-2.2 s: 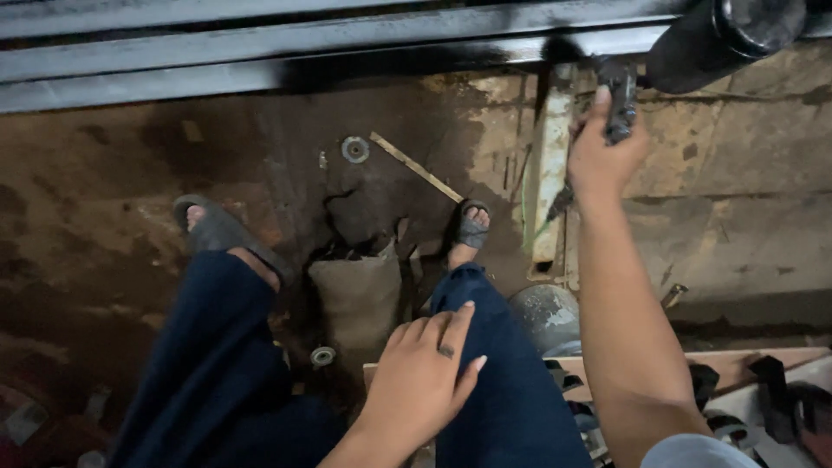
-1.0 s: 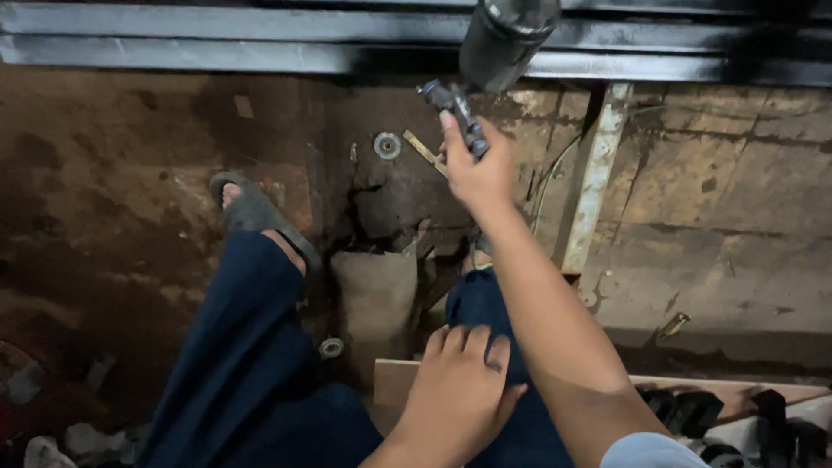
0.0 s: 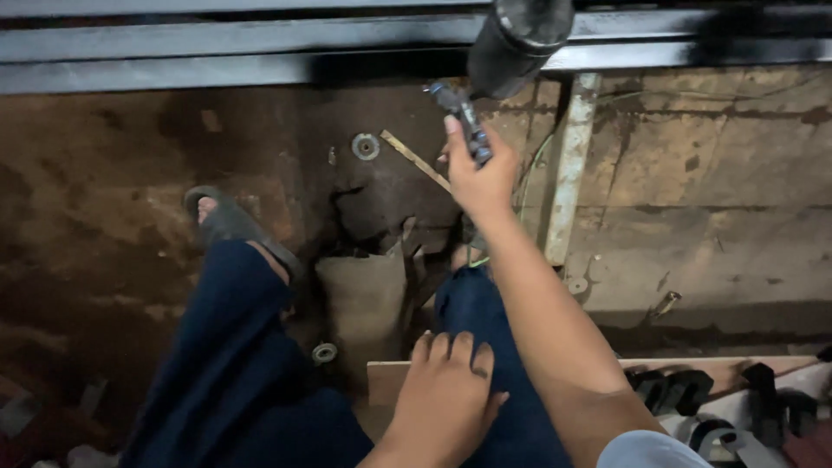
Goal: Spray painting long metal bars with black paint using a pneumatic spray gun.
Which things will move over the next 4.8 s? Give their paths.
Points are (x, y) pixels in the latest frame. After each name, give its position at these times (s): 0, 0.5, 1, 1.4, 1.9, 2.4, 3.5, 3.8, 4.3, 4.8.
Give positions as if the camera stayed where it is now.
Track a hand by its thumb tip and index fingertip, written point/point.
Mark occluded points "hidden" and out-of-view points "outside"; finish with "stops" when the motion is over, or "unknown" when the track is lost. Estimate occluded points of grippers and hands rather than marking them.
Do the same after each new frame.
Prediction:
pneumatic spray gun with black paint cup: (486, 81) (661, 85) (675, 85) (614, 70) (512, 66) (436, 62) (421, 62) (450, 61) (523, 56) (600, 62)
right hand: (451, 123)/(452, 147) (602, 106)/(605, 105) (627, 101)/(642, 74) (571, 101)/(587, 69) (479, 103)/(484, 69) (410, 105)/(408, 70) (399, 102)/(397, 69) (427, 98)/(425, 65) (490, 92)/(495, 60) (564, 85)/(575, 56)

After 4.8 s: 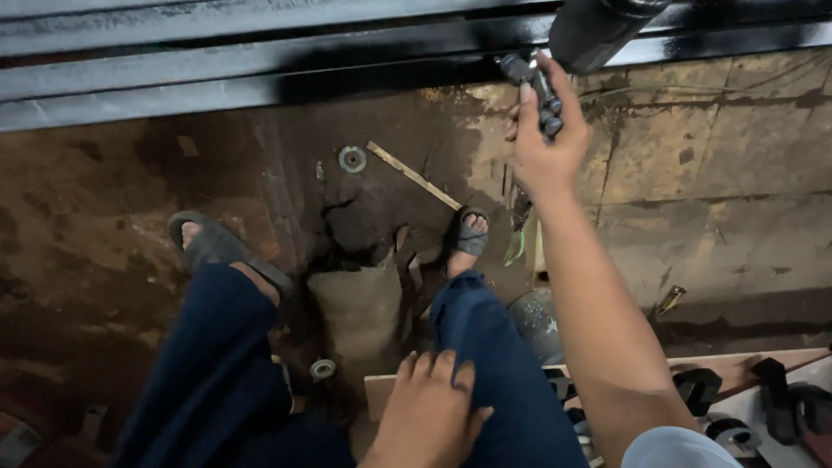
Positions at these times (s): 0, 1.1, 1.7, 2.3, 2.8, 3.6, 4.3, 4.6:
pneumatic spray gun with black paint cup: (564, 62) (620, 67) (524, 64) (426, 69) (515, 51) (615, 29) (450, 41) (399, 37)
left hand: (486, 414)/(466, 372) (486, 403)/(465, 365) (482, 406)/(459, 373) (467, 374)/(455, 372) (471, 372)/(468, 370) (491, 374)/(464, 345) (491, 380)/(457, 357) (486, 383)/(459, 356)
right hand: (529, 89)/(538, 58) (579, 94)/(589, 61) (482, 115)/(492, 80) (398, 131)/(396, 92) (471, 102)/(479, 65) (563, 75)/(573, 42) (416, 96)/(418, 58) (375, 99)/(370, 60)

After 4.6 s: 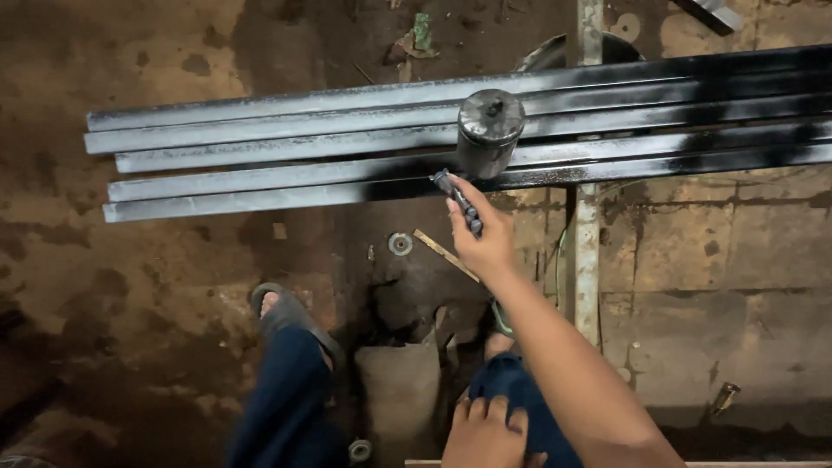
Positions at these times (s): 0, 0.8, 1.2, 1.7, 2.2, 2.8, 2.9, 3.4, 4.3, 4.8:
pneumatic spray gun with black paint cup: (473, 166) (439, 165) (497, 164) (577, 164) (649, 167) (572, 169) (551, 169) (454, 168) (570, 174) (695, 174)
left hand: (543, 453)/(514, 427) (525, 436)/(512, 444) (544, 465)/(517, 430) (551, 462)/(521, 431) (551, 461)/(522, 432) (551, 461)/(522, 430) (550, 463)/(522, 433) outside/(518, 438) outside/(525, 439) (552, 467)/(525, 432)
right hand: (453, 205)/(451, 181) (424, 201)/(423, 175) (473, 195)/(474, 170) (540, 191)/(546, 167) (600, 192)/(609, 168) (532, 205)/(540, 178) (513, 205)/(519, 180) (432, 207)/(430, 183) (530, 203)/(537, 180) (641, 192)/(652, 169)

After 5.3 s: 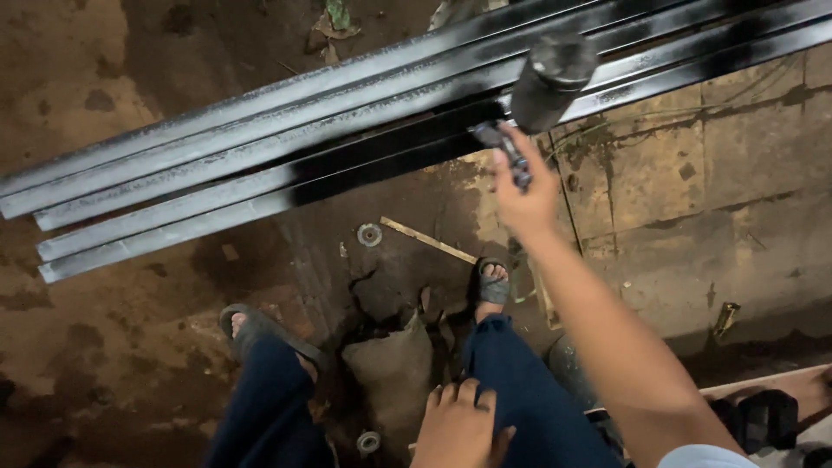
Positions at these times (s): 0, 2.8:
pneumatic spray gun with black paint cup: (528, 114) (157, 120)
left hand: (513, 429)/(490, 402) (443, 422)/(442, 420)
right hand: (497, 156)/(502, 128) (238, 222)/(270, 182)

